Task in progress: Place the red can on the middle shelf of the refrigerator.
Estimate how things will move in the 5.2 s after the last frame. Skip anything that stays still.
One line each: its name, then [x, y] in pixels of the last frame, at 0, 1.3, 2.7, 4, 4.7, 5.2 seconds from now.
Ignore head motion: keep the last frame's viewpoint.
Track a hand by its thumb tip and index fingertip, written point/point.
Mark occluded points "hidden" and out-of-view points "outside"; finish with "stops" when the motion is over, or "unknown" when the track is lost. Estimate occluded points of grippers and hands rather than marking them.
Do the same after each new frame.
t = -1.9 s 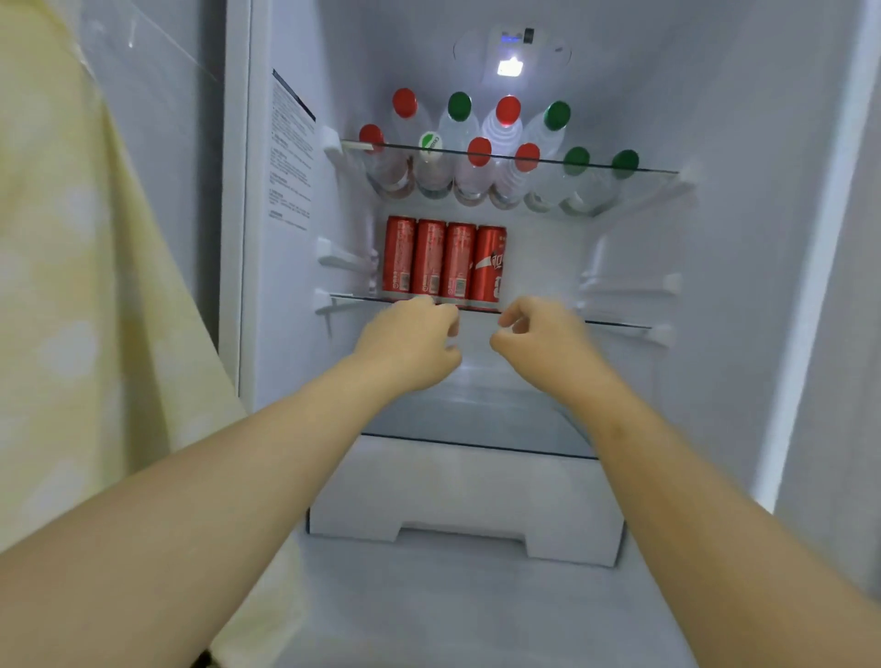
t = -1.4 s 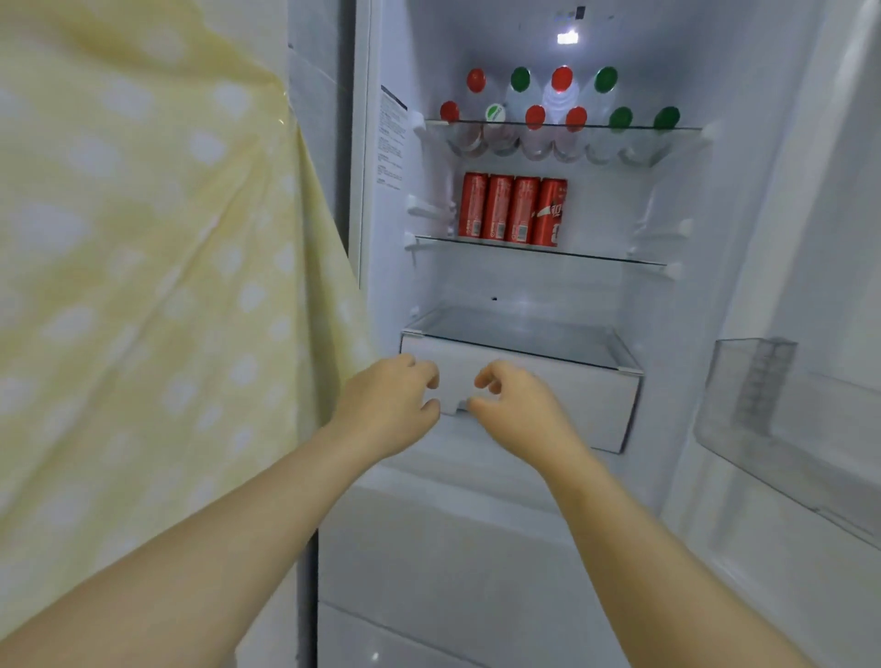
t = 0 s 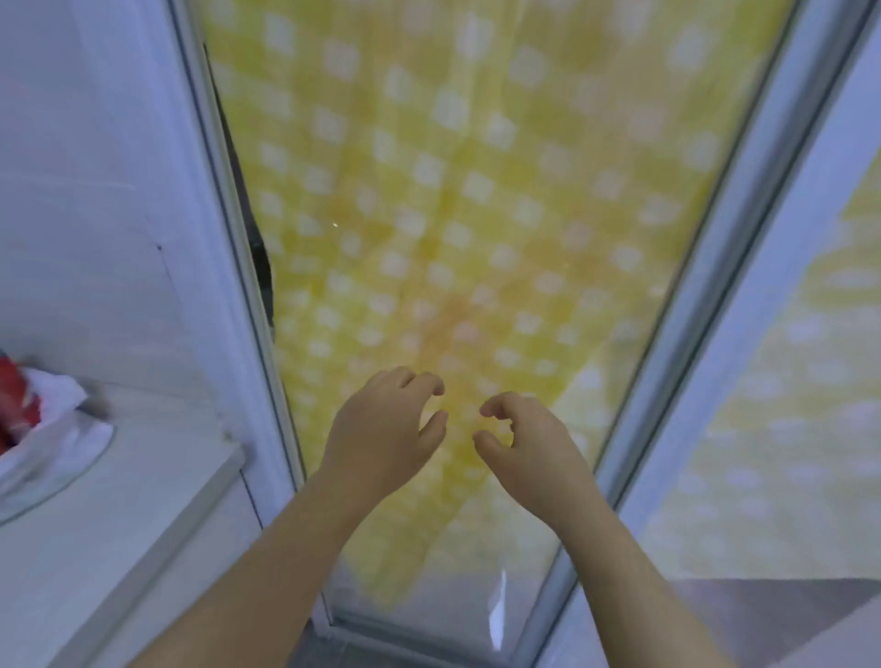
left hand: [444, 412]/[439, 395] outside outside outside outside outside
right hand: [475, 419]/[476, 396] outside outside outside outside outside

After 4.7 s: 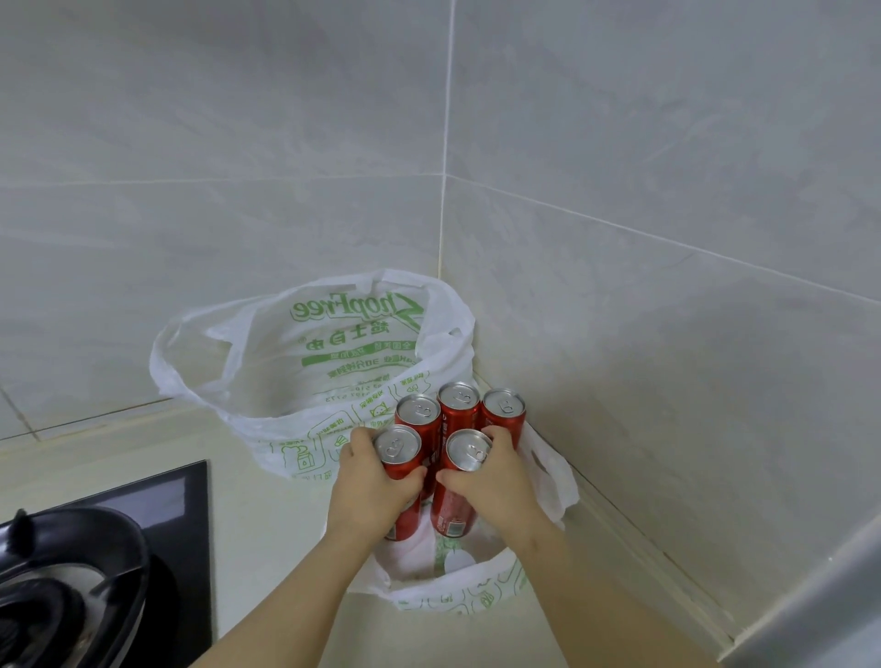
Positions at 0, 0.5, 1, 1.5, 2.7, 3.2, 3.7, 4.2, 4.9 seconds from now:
slim red cola can: [399, 481] [397, 477] [397, 473] [419, 481] hidden hidden hidden hidden hidden
slim red cola can: [460, 482] [456, 475] [457, 474] [493, 493] hidden hidden hidden hidden hidden
left hand: [425, 467]/[385, 441] [426, 475]/[387, 439] [424, 507]/[392, 461] [450, 512]/[418, 465] unknown
right hand: [437, 476]/[469, 435] [433, 490]/[459, 447] [428, 502]/[455, 454] [455, 515]/[493, 460] unknown

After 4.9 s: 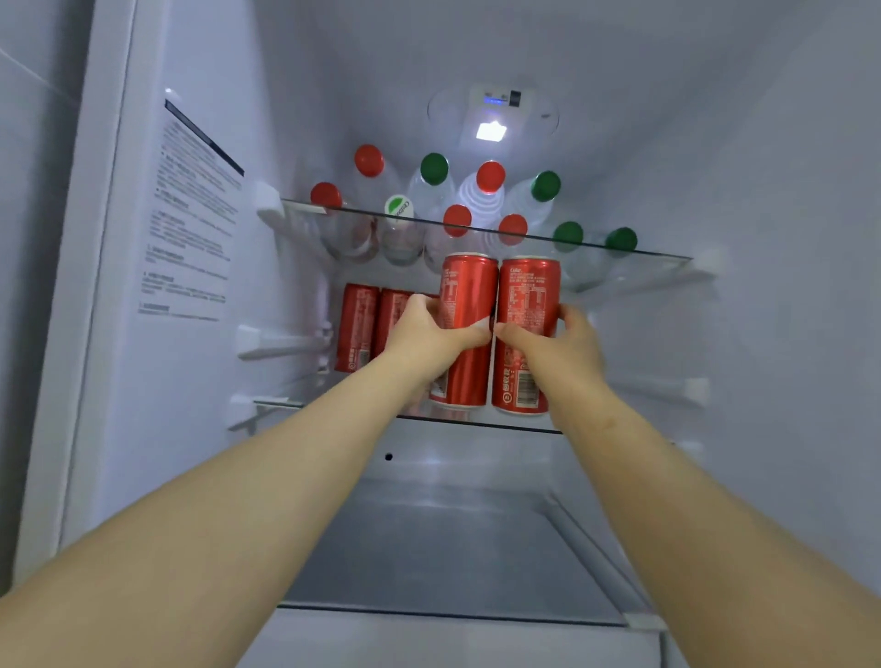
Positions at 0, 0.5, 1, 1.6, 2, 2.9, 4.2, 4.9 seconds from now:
slim red cola can: [464, 331] [483, 345] [491, 348] [494, 347] [494, 346] [499, 347] [495, 354] [495, 354]
slim red cola can: [524, 335] [533, 350] stops
left hand: [498, 322]/[453, 306] [509, 345]/[471, 325] [507, 356]/[479, 340] [490, 356]/[490, 335] [479, 373]/[494, 358] [474, 381]/[496, 360] [446, 371]/[439, 364] outside
right hand: [496, 316]/[534, 300] [507, 343]/[536, 330] [506, 351]/[530, 340] [531, 366]/[535, 358] [523, 378]/[518, 365] [521, 387]/[521, 374] [483, 382]/[481, 367] outside

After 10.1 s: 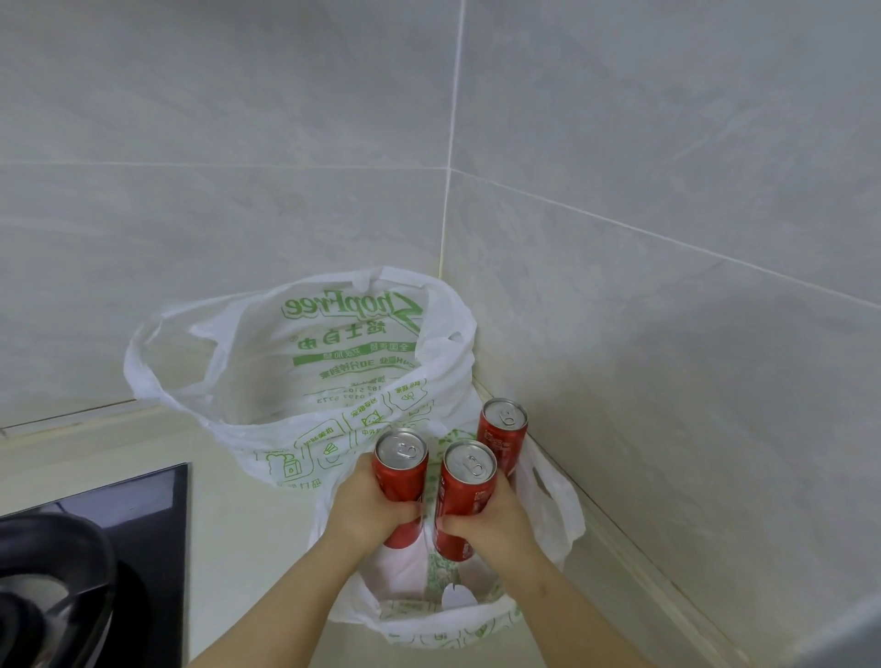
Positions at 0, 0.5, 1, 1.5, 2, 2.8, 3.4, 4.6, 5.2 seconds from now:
slim red cola can: [401, 485] [364, 472] [215, 563] hidden hidden hidden hidden hidden hidden
slim red cola can: [463, 499] [452, 467] [325, 520] hidden hidden hidden hidden hidden hidden
left hand: [426, 511]/[396, 468] [397, 498]/[349, 451] [270, 574]/[188, 529] unknown
right hand: [437, 529]/[458, 469] [421, 501]/[449, 449] [293, 581]/[308, 493] unknown

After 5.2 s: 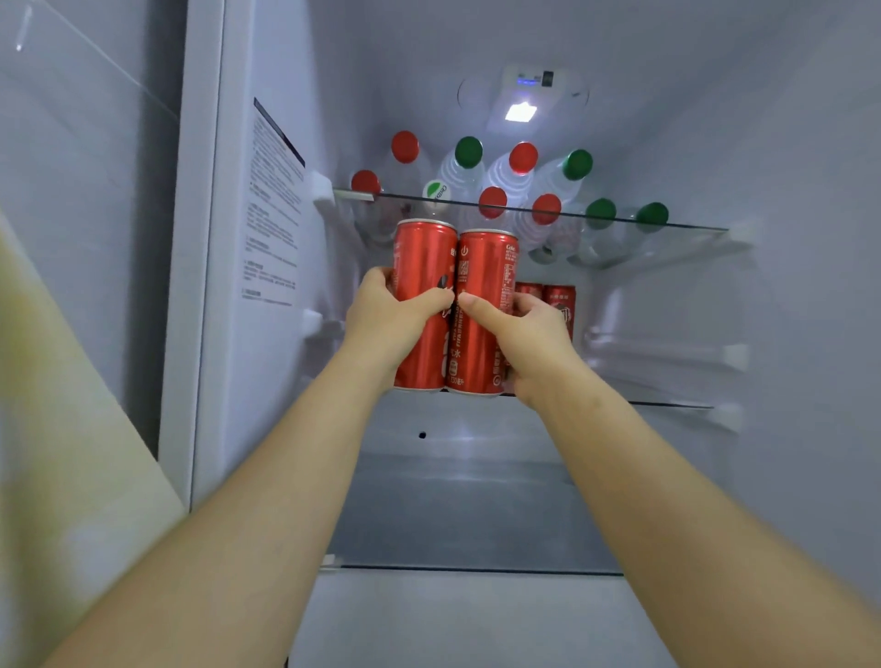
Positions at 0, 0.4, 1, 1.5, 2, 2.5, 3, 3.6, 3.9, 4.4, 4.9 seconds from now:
slim red cola can: [421, 304] [416, 308] [405, 309] [398, 313] [391, 313] [390, 314] [388, 312] [384, 310] [382, 312] [382, 312] hidden
slim red cola can: [482, 311] [474, 313] [454, 314] [438, 317] [433, 319] [428, 317] [421, 316] [419, 314] [422, 317] [422, 317] hidden
left hand: [454, 286]/[414, 267] [446, 297]/[409, 271] [424, 324]/[385, 285] [417, 326]/[381, 292] [404, 327]/[372, 298] [401, 326]/[363, 288] [377, 314]/[364, 280] [388, 328]/[383, 303] [396, 338]/[384, 317] [488, 426]/[482, 411] outside
right hand: [456, 291]/[473, 289] [449, 304]/[469, 295] [430, 327]/[457, 303] [409, 331]/[443, 312] [412, 330]/[439, 318] [420, 335]/[434, 322] [411, 338]/[430, 312] [408, 344]/[414, 321] [421, 332]/[431, 317] [537, 446]/[546, 425] outside

